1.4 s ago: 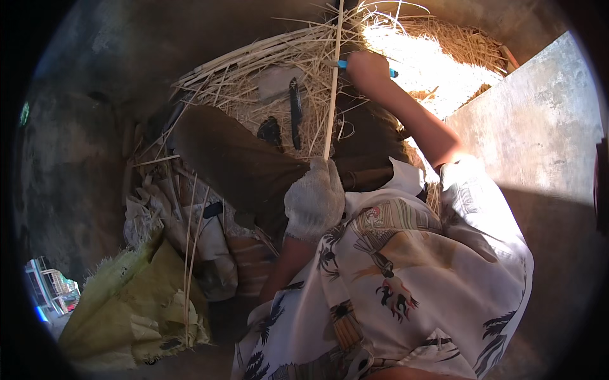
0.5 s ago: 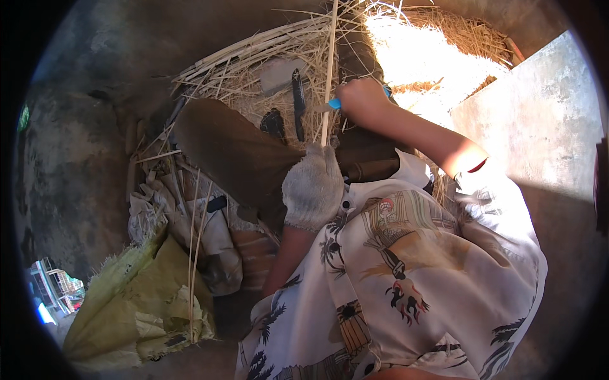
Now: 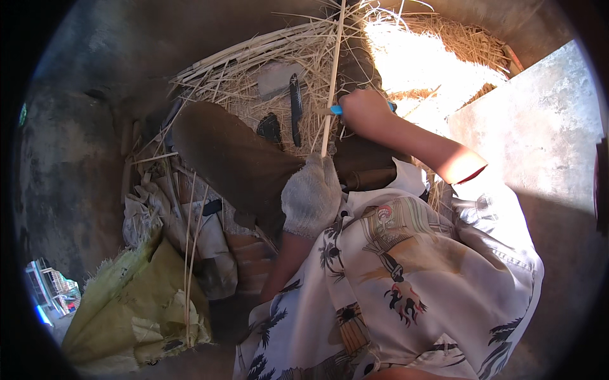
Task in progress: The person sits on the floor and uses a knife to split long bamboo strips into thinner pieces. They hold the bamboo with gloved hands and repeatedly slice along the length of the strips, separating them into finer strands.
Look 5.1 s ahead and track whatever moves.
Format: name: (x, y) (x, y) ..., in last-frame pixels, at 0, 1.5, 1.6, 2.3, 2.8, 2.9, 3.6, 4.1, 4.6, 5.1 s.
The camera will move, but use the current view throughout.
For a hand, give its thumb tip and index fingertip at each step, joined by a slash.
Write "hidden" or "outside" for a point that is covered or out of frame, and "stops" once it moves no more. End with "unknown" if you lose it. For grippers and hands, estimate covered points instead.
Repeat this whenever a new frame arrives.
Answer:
long bamboo strip: (333, 84) (319, 107) (322, 106) (317, 126) (307, 116) (308, 104) (313, 110) (312, 115) (181, 135) (146, 116)
blue utility knife: (358, 109) (359, 72) (364, 65) (341, 77) (340, 70) (347, 60) (360, 49) (359, 59) (292, 65) (280, 80)
left hand: (331, 162)/(322, 168) (314, 186)/(306, 190) (314, 185)/(306, 189) (298, 181)/(300, 185) (296, 175)/(291, 169) (305, 175)/(300, 173) (304, 201)/(293, 197) (301, 206)/(292, 199) (121, 216)/(102, 234) (57, 155)/(81, 123)
right hand: (349, 112)/(351, 112) (343, 76)/(344, 75) (345, 70)/(346, 69) (313, 61)/(324, 70) (324, 38)/(307, 49) (315, 43)/(311, 50) (325, 36)/(328, 43) (332, 36)/(326, 42) (272, 57)/(273, 63) (262, 83)/(262, 91)

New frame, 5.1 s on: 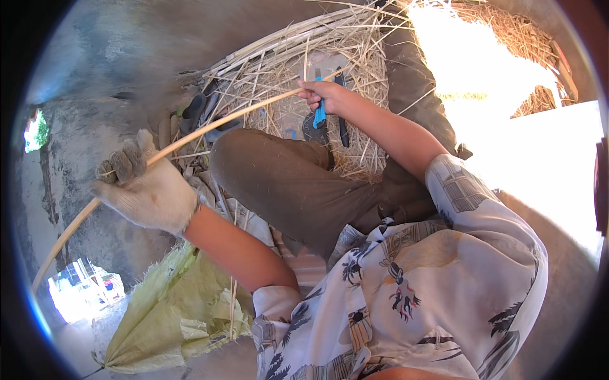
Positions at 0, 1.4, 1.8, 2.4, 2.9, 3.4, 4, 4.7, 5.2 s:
long bamboo strip: (181, 142) (207, 77) (219, 74) (217, 70) (216, 72) (211, 70) (216, 68) (222, 70) (233, 69)
large black knife: (342, 114) (346, 97) (341, 79) (326, 86) (345, 99) (328, 39) (317, 84) (319, 84) hidden
left hand: (96, 212)/(113, 178) (114, 96)/(145, 76) (128, 88)/(148, 71) (126, 93)/(157, 58) (129, 72)/(181, 57) (112, 99)/(163, 70) (123, 86)/(176, 61) (133, 97)/(180, 66) (145, 86)/(186, 58)
right hand: (301, 84)/(301, 93) (347, 114)/(349, 119) (340, 88)/(345, 99) (335, 104)/(342, 115) (343, 107)/(348, 115) (328, 51)/(338, 64) (330, 104)/(341, 112) (332, 103)/(340, 112) (343, 20)/(352, 34)

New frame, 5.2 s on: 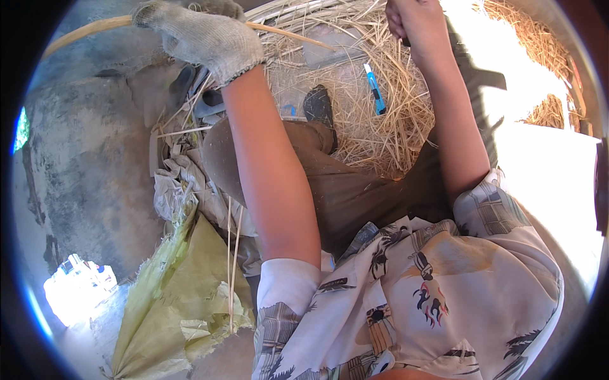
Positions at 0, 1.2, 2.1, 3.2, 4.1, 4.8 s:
long bamboo strip: (245, 25) (241, 24) outside (269, 8) (250, 23) (272, 12)
large black knife: hidden outside outside outside hidden (432, 23)
left hand: (127, 46)/(183, 10) (131, 50)/(194, 20) outside/(255, 6) outside (122, 30)/outside outside
right hand: outside/(394, 5) (377, 12)/(376, 33) (380, 5)/(385, 16) (390, 0)/(391, 24) outside/(398, 13) (381, 37)/(379, 50)

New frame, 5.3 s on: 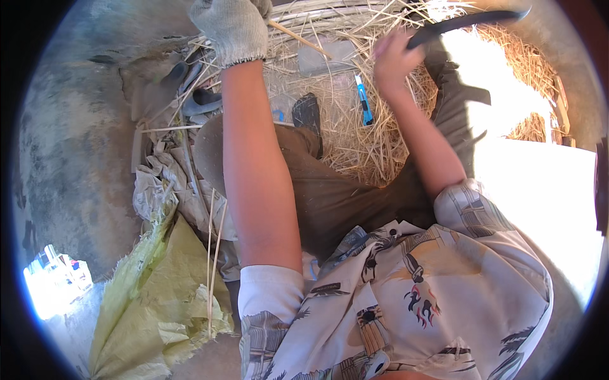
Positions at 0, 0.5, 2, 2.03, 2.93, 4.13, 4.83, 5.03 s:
long bamboo strip: (271, 23) outside (273, 21) (274, 20) outside outside (284, 2) (266, 5)
large black knife: (452, 25) (334, 70) (420, 9) (457, 7) outside (403, 27) (462, 28) (460, 44)
left hand: outside outside outside outside outside outside/(294, 1) outside/(311, 13) outside/(300, 15)
right hand: (381, 38)/(378, 50) (380, 30)/(375, 37) outside/(402, 13) (402, 2)/(399, 18) outside/(379, 8) (394, 48)/(400, 60) outside outside/(470, 7)

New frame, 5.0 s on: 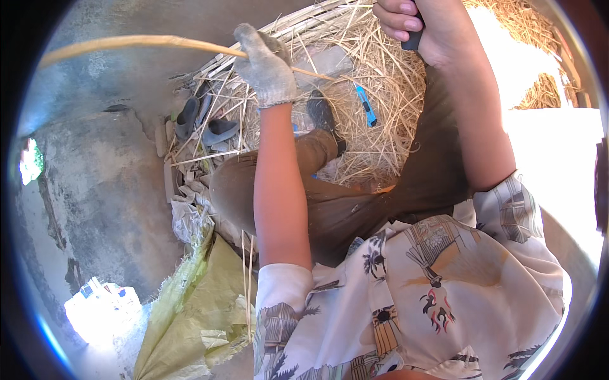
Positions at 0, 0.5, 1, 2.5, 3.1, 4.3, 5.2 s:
long bamboo strip: (230, 51) (235, 50) (227, 53) (223, 57) (225, 52) (234, 52) (201, 74)
large black knife: (414, 33) (380, 31) (350, 33) (362, 66) (362, 73) (362, 58) (357, 48)
left hand: (241, 25)/(264, 49) (245, 28)/(267, 53) (241, 27)/(256, 48) (236, 35)/(249, 53) (241, 31)/(256, 50) (237, 32)/(257, 47) (205, 52)/(229, 62)
right hand: outside outside/(360, 7) (338, 52)/(338, 61) (348, 89)/(350, 96) (353, 89)/(357, 96) (351, 81)/(354, 91) (354, 75)/(360, 84)

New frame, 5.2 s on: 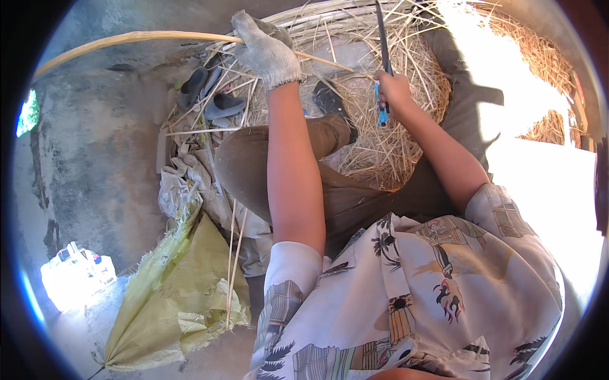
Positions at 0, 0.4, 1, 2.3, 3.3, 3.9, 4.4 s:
long bamboo strip: (228, 39) (237, 29) (231, 27) (232, 42) (183, 64) (184, 96) (177, 125)
large black knife: (384, 49) (431, 30) (368, 63) (356, 67) (345, 42) (324, 39) (372, 46)
left hand: (238, 17)/(260, 33) (243, 6)/(268, 20) outside/(263, 15) (239, 23)/(265, 30) (117, 71)/(175, 56) (58, 206)/(108, 190) (97, 284)/(123, 276)
right hand: (376, 74)/(380, 84) (371, 47)/(370, 60) (371, 84)/(377, 91) (368, 90)/(375, 94) (349, 73)/(357, 82) (333, 77)/(339, 85) (372, 61)/(375, 70)

